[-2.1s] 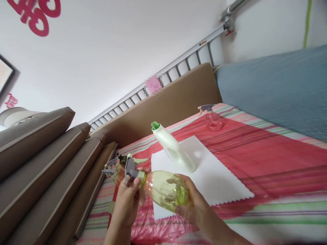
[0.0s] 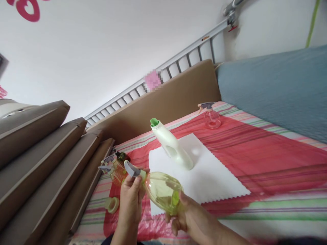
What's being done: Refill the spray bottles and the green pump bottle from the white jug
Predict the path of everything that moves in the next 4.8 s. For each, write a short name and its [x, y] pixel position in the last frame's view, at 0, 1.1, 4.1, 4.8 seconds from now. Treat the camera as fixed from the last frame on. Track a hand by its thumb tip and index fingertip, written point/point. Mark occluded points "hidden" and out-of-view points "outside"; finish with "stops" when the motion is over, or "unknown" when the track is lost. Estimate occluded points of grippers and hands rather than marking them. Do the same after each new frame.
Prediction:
yellow spray bottle with grey trigger: [161, 191] [162, 195] [211, 133] [211, 133]
left hand: [142, 175]/[142, 172] [156, 182]/[152, 180] [118, 183]/[114, 179] [109, 171]/[108, 169]
right hand: [178, 186]/[163, 191] [171, 181]/[169, 177] unknown

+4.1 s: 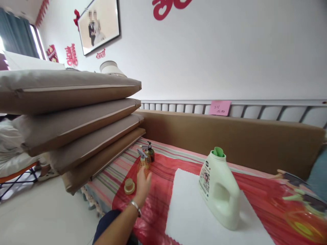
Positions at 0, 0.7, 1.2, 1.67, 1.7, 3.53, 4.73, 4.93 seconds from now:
yellow spray bottle body: [145, 167] [146, 169] [186, 225] [191, 240] [189, 240] hidden [184, 219] [184, 219]
grey spray head with tube: [142, 153] [141, 154] [162, 183] [163, 188] [163, 188] [175, 189] [176, 191] [176, 192]
white jug with green spout: [219, 189] [219, 189] [219, 189] [219, 189] [219, 189] [219, 189] [251, 214] outside
left hand: [150, 173]/[146, 166] [147, 157]/[146, 155] [167, 194]/[171, 184] [170, 197]/[171, 189] [170, 197]/[171, 190] [182, 190]/[184, 190] [183, 193]/[186, 194] [184, 193]/[187, 195]

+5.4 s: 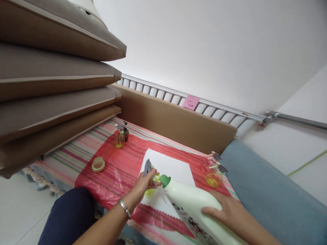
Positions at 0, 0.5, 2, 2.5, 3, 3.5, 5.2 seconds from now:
white jug with green spout: [200, 212] [204, 209] [211, 207] [212, 206] [211, 205] [211, 205] [210, 208]
right hand: [203, 205]/[203, 200] [201, 198]/[203, 193] [202, 194]/[207, 188] stops

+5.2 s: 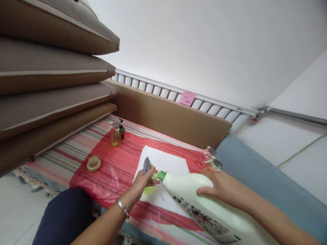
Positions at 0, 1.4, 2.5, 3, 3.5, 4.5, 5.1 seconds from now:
grey spray head with tube: [147, 166] [142, 154] [154, 165] [154, 159] [130, 133] [138, 150] [138, 149]
white jug with green spout: [205, 202] [177, 158] [177, 158] [177, 158] [177, 158] [177, 158] [179, 163]
left hand: [154, 168]/[156, 168] [148, 156]/[150, 155] [161, 170]/[159, 169] [162, 164]/[161, 163] [137, 136]/[141, 139] [141, 151]/[147, 152] [142, 150]/[146, 151]
right hand: [199, 189]/[203, 184] [194, 176]/[194, 173] [193, 226]/[189, 219] [177, 216]/[173, 213] [160, 180]/[162, 173] [164, 162]/[168, 159] [184, 160]/[186, 168]

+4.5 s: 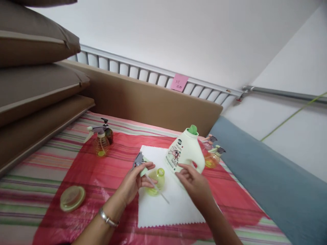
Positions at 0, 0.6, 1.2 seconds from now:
grey spray head with tube: [139, 163] [139, 162] [149, 163]
white jug with green spout: [185, 152] [189, 163] [222, 202]
left hand: [145, 164]/[152, 163] [146, 164]/[151, 162] [154, 167]/[160, 163]
right hand: [179, 173]/[180, 165] [198, 162]/[201, 170] [233, 198]/[228, 192]

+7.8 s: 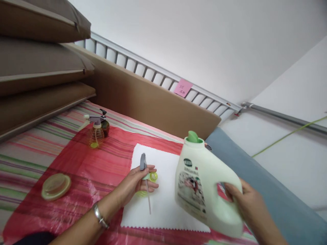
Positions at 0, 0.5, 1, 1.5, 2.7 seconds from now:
yellow spray bottle body: [145, 186] [145, 186] [145, 186] [145, 186] [149, 181]
grey spray head with tube: [144, 163] [139, 159] [140, 157] [161, 182] [163, 163]
white jug with green spout: [205, 186] [171, 149] stops
left hand: [148, 168]/[154, 167] [144, 162]/[150, 161] [141, 161]/[152, 165] [166, 199]/[173, 196] [151, 192]/[150, 169]
right hand: [222, 181]/[226, 189] [177, 152]/[179, 156] [183, 161]/[183, 156] [159, 202]/[161, 183] [159, 170]/[161, 162]

